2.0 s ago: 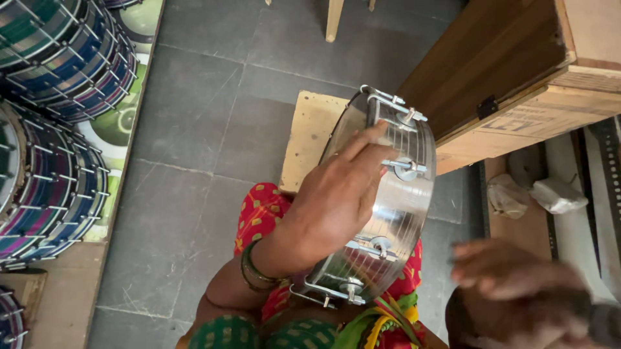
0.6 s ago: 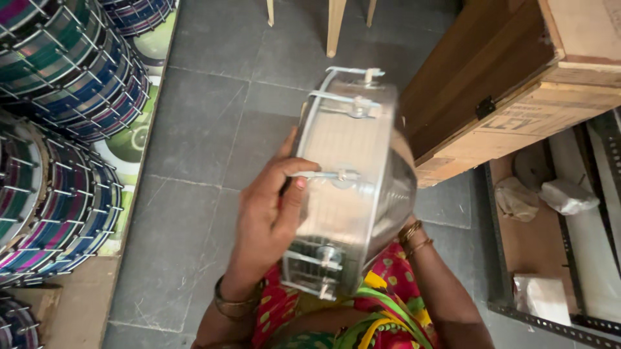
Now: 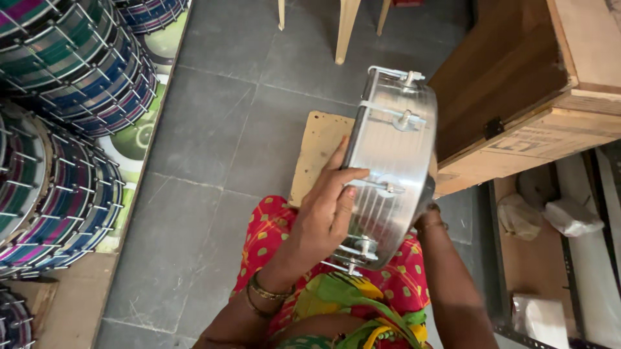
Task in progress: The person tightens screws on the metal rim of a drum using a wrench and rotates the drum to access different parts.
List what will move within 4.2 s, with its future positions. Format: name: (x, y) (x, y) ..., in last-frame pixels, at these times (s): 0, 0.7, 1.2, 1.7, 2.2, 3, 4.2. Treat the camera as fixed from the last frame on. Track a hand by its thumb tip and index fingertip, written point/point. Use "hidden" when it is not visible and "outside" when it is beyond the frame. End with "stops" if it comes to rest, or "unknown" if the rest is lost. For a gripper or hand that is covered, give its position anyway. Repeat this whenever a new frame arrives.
steel drum with tension bolts: (386, 170) (387, 163) (387, 160) stops
metal open-ended wrench: hidden (535, 166) (510, 208) (503, 203) (474, 206) (450, 201) (469, 131)
left hand: (351, 189)/(363, 172) (361, 180)/(341, 133) (365, 181)/(336, 145) (362, 179)/(341, 155) (362, 181)/(355, 153) (360, 180)/(354, 150) (357, 177)/(352, 149)
right hand: (397, 173)/(404, 176) (555, 149)/(558, 140) (539, 212)/(566, 196) (529, 208)/(554, 191) (487, 218)/(524, 200) (465, 200)/(472, 189) (475, 101)/(481, 92)

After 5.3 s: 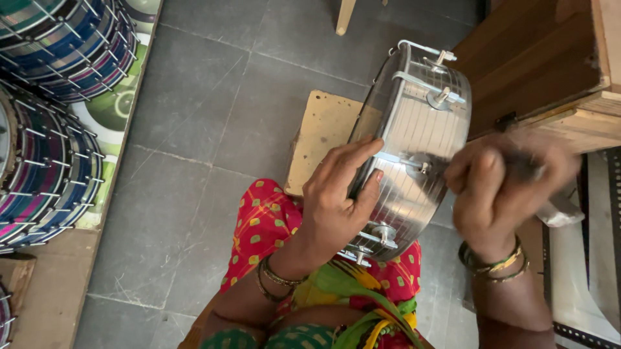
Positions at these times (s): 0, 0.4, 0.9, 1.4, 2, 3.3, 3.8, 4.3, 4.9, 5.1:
metal open-ended wrench: (490, 169) (523, 174) (480, 123) (477, 172) (490, 192) (513, 131) (487, 129) (484, 178) (511, 142) (483, 175)
left hand: (376, 171)/(375, 138) (376, 172)/(375, 139) (381, 170)/(379, 136) (382, 169)/(366, 138) (383, 171)/(368, 130) stops
right hand: (486, 149)/(510, 127) (526, 158)/(573, 131) (483, 94)/(497, 66) (473, 160)/(501, 139) (505, 178)/(555, 161) (520, 107)/(554, 64) (486, 105)/(505, 65) (496, 174)/(551, 146) (516, 119)/(551, 78) (509, 165)/(556, 141)

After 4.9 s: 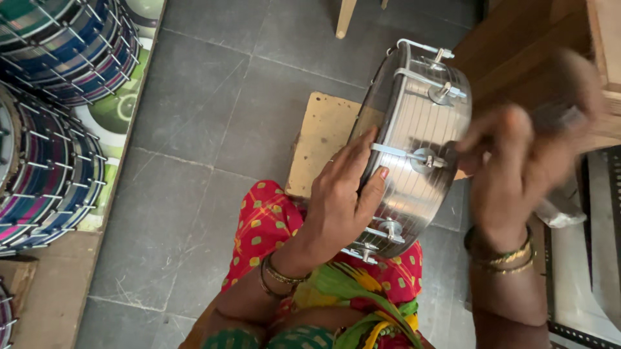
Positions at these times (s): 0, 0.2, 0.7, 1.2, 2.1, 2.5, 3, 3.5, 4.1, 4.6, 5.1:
metal open-ended wrench: (509, 136) (481, 170) (483, 118) (494, 175) (493, 125) (500, 182) (505, 171) (503, 132) (468, 197) (501, 156) (505, 142)
left hand: (383, 171)/(370, 128) (383, 171)/(370, 126) (386, 168)/(374, 126) (385, 171)/(373, 126) (384, 178)/(371, 130) (382, 177)/(369, 129) (383, 180)/(371, 133) (385, 178)/(372, 130) (387, 180)/(369, 128) stops
right hand: (513, 113)/(547, 72) (508, 160)/(553, 134) (485, 86)/(503, 54) (503, 164)/(572, 137) (492, 96)/(524, 59) (512, 177)/(576, 165) (507, 153)/(562, 123) (502, 113)/(541, 78) (467, 188)/(499, 182) (502, 136)/(548, 104) (502, 121)/(546, 88)

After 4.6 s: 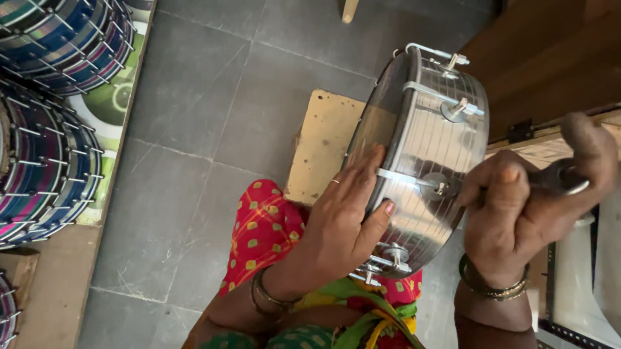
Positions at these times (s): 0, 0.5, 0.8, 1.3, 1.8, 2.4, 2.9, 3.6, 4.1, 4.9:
steel drum with tension bolts: (417, 163) (419, 174) (421, 178) (423, 189) (424, 177) (420, 194) (424, 186) (427, 187) (421, 187) (421, 193)
metal open-ended wrench: (519, 184) (525, 169) (527, 179) (520, 246) (493, 276) (573, 236) (533, 203) (606, 181) (497, 290) (527, 251)
left hand: (387, 204)/(375, 148) (390, 203)/(377, 149) (395, 202)/(374, 141) (447, 192)/(425, 107) (428, 201)/(421, 133) (434, 222)/(427, 152) (412, 212)/(431, 141) (410, 217)/(431, 152) (408, 193)/(419, 125) (397, 210)/(405, 141)
right hand: (522, 164)/(577, 131) (523, 148)/(575, 111) (532, 159)/(592, 126) (527, 240)/(587, 212) (499, 285)/(555, 270) (599, 236)/outside (547, 185)/(600, 163) (620, 157)/outside (502, 301)/(560, 305) (543, 232)/(579, 191)

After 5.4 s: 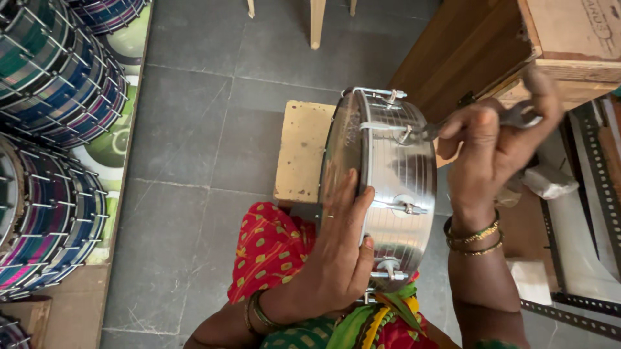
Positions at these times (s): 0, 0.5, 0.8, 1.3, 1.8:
steel drum with tension bolts: (378, 189) (374, 182) (374, 180) (373, 176) (374, 172)
metal open-ended wrench: (480, 123) (461, 126) (456, 95) (491, 100) (466, 134)
left hand: (366, 240)/(365, 189) (366, 241)/(369, 191) (366, 244)/(376, 197) stops
right hand: (490, 109)/(528, 81) (463, 112)/(496, 82) (453, 70)/(465, 41) (491, 74)/(525, 41) (470, 127)/(509, 104)

